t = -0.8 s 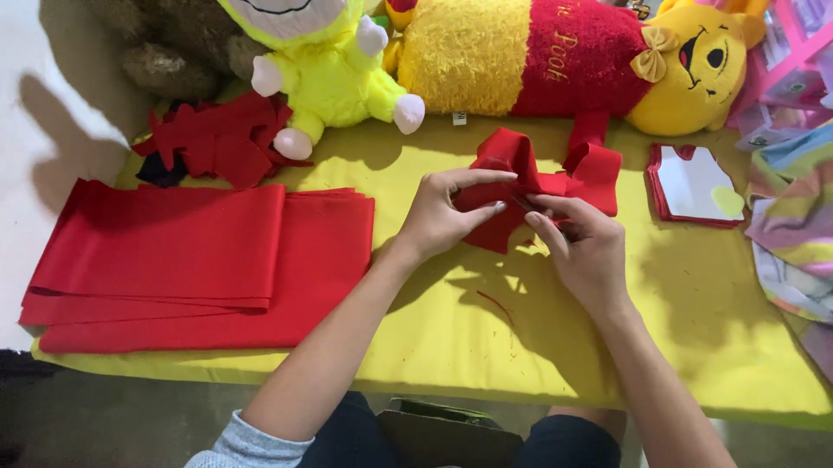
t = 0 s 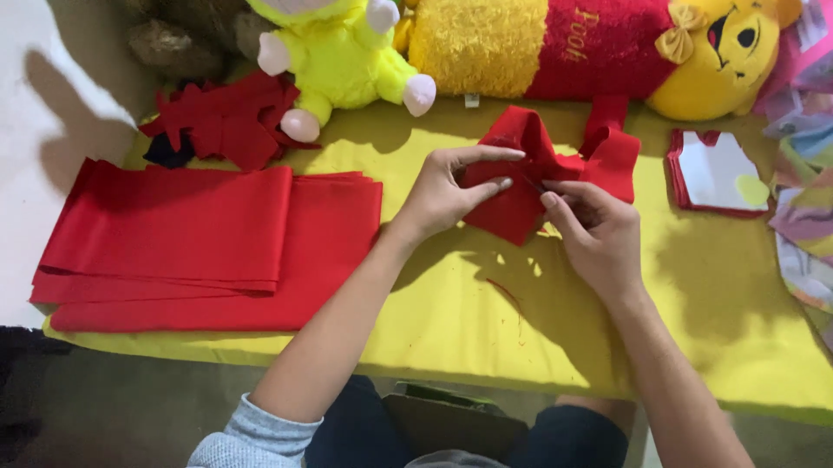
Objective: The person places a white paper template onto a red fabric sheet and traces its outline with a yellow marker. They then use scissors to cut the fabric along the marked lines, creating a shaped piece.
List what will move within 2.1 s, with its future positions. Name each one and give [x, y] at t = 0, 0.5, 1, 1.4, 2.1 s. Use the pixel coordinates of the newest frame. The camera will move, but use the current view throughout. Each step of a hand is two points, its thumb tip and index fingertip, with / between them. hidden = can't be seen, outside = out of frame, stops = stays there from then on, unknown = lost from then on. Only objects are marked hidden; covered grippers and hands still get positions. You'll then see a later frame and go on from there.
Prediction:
red fabric piece with a long strip: [517, 173] [516, 179] [515, 186] [514, 188] [508, 204]
small dark scissors: [539, 189] [535, 192] [529, 204] [531, 204] [526, 219]
left hand: [512, 183]/[524, 149] [515, 196]/[527, 151] [511, 202]/[526, 155] [509, 205]/[528, 162] [506, 219]/[533, 184]
right hand: [549, 198]/[550, 188] [544, 202]/[545, 190] [535, 213]/[533, 202] [535, 210]/[534, 202] [533, 222]/[530, 233]

